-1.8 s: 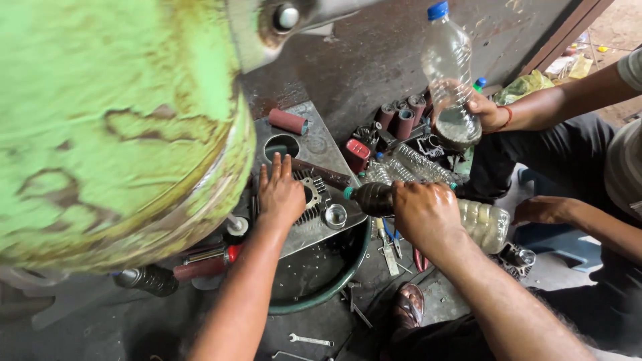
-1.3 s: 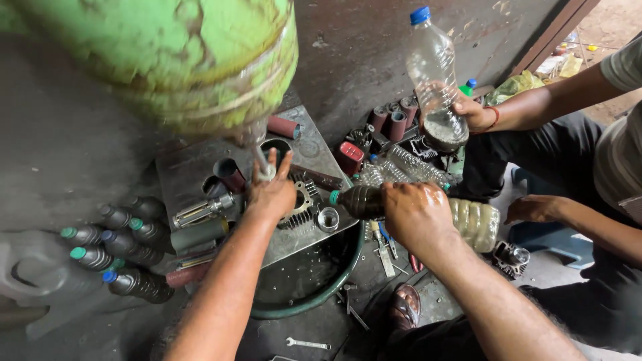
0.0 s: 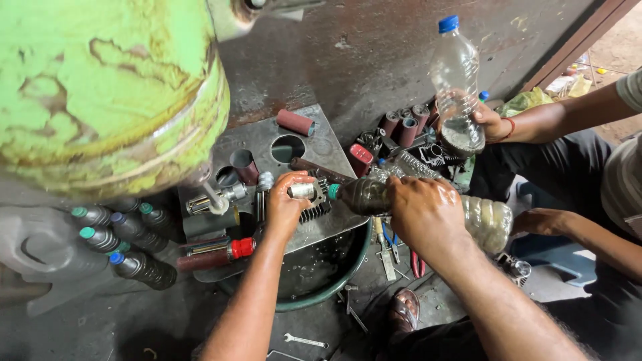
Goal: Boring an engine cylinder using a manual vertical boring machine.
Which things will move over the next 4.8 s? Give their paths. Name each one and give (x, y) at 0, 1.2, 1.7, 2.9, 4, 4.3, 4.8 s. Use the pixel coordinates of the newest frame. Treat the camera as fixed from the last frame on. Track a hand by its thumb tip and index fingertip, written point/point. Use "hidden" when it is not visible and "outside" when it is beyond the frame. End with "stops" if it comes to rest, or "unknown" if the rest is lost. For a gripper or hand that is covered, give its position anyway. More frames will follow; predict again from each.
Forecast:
clear plastic bottle with teal cap and dark liquid: (421, 209) (425, 209) (422, 206) (382, 139) (342, 118) stops
small silver piston: (302, 191) (306, 198) hidden hidden hidden hidden (316, 190)
flat brown metal bar: (321, 171) (321, 171) (321, 171) (321, 171) hidden hidden (340, 171)
left hand: (310, 206)/(312, 182) (320, 182)/(310, 180) (319, 178)/(315, 170) (316, 196)/(308, 168) (305, 190)/(300, 173) (306, 182)/(301, 175) (306, 204)/(296, 195)
right hand: (404, 204)/(396, 188) (406, 202)/(403, 193) (405, 206)/(407, 191) (370, 155)/(385, 128) (323, 197)/(329, 185) (326, 182)/(333, 176) (364, 183)/(362, 167)

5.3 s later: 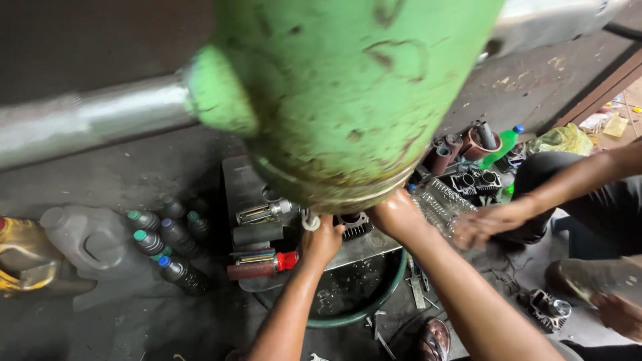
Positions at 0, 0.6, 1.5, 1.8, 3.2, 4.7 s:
small silver piston: (350, 209) (352, 209) (394, 188) (406, 182) (391, 200) (376, 197)
steel cylinder honing tool: (263, 212) (263, 212) (263, 212) (263, 212) (275, 220) (343, 281)
flat brown metal bar: hidden hidden (391, 204) (391, 202) hidden (392, 229)
left hand: (343, 227)/(332, 208) (364, 216)/(348, 197) (359, 219)/(339, 200) (280, 285)/(279, 241) (262, 220)/(263, 208) (323, 281)/(327, 269)
right hand: (365, 204)/(360, 183) (393, 151)/(390, 119) (395, 229)/(402, 206) (387, 239)/(392, 210) (388, 217)/(394, 195) (355, 296)/(359, 284)

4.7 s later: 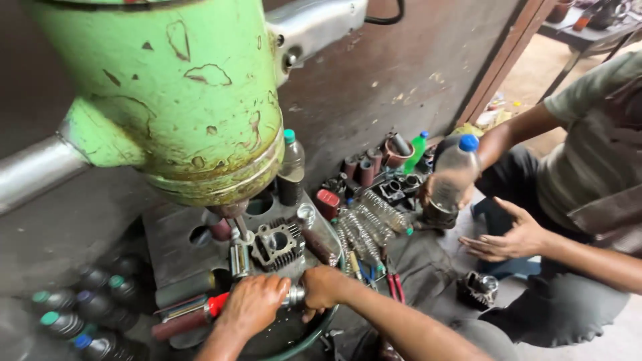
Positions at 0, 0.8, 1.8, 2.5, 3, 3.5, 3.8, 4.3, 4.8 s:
steel cylinder honing tool: (286, 295) (297, 296) (285, 224) (290, 222) hidden hidden hidden hidden hidden
green boring drill with two metal handles: (181, 90) (181, 90) (181, 90) (181, 90) (181, 90) (181, 90) (181, 90) (181, 90) (235, 113)
left hand: (280, 301)/(281, 288) (298, 315)/(297, 299) (302, 229)/(290, 215) (306, 239)/(286, 208) (309, 245)/(295, 224) (308, 244)/(299, 224) (316, 240)/(305, 223) (306, 239)/(297, 215) (269, 174)/(262, 136)
right hand: (311, 307)/(312, 295) (321, 286)/(315, 276) (330, 205)/(343, 190) (290, 225)/(289, 197) (291, 234)/(292, 220) (285, 232)/(297, 222) (297, 230)/(305, 223) (297, 220)/(290, 204) (308, 232)/(310, 225)

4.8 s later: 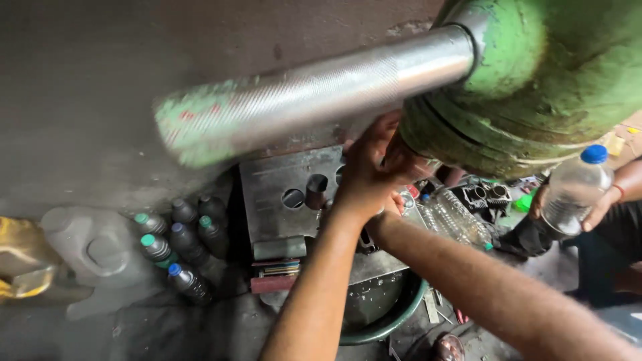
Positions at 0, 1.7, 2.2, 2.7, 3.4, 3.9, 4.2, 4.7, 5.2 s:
steel cylinder honing tool: hidden (425, 215) (414, 210) (405, 205) (398, 213) (405, 219) (410, 229) (414, 223) (412, 213)
green boring drill with two metal handles: (537, 75) (470, 102) (455, 101) (443, 100) (446, 95) (450, 94) (467, 81) (481, 65) (468, 76)
left hand: (418, 156)/(403, 109) (370, 88)/(388, 57) unknown

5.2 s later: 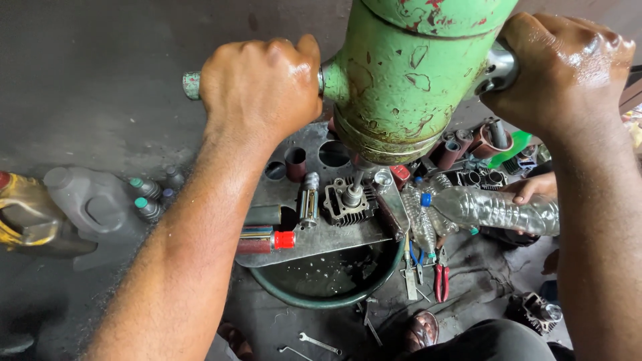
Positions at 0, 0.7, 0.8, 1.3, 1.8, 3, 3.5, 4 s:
green boring drill with two metal handles: (409, 70) (404, 88) (406, 88) (409, 83) (413, 77) (417, 96) (410, 79) (406, 89)
left hand: (295, 83)/(291, 71) (306, 98)/(300, 97) (299, 98)/(300, 102) (304, 89)/(294, 81) (297, 52)/(305, 36) (314, 109)/(308, 107) unknown
right hand: (492, 71)/(509, 44) (479, 81)/(487, 61) (474, 83)/(483, 64) (495, 80)/(503, 34) (511, 86)/(519, 40) (478, 92)/(490, 68) (516, 80)/(531, 58) (506, 95)/(517, 53)

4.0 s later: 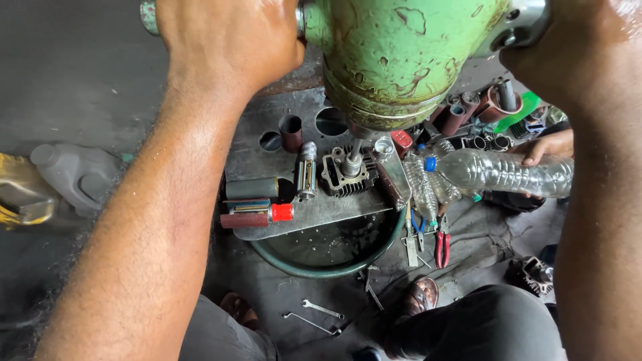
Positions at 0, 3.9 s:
right hand: (508, 52)/(522, 2) (484, 59)/(494, 21)

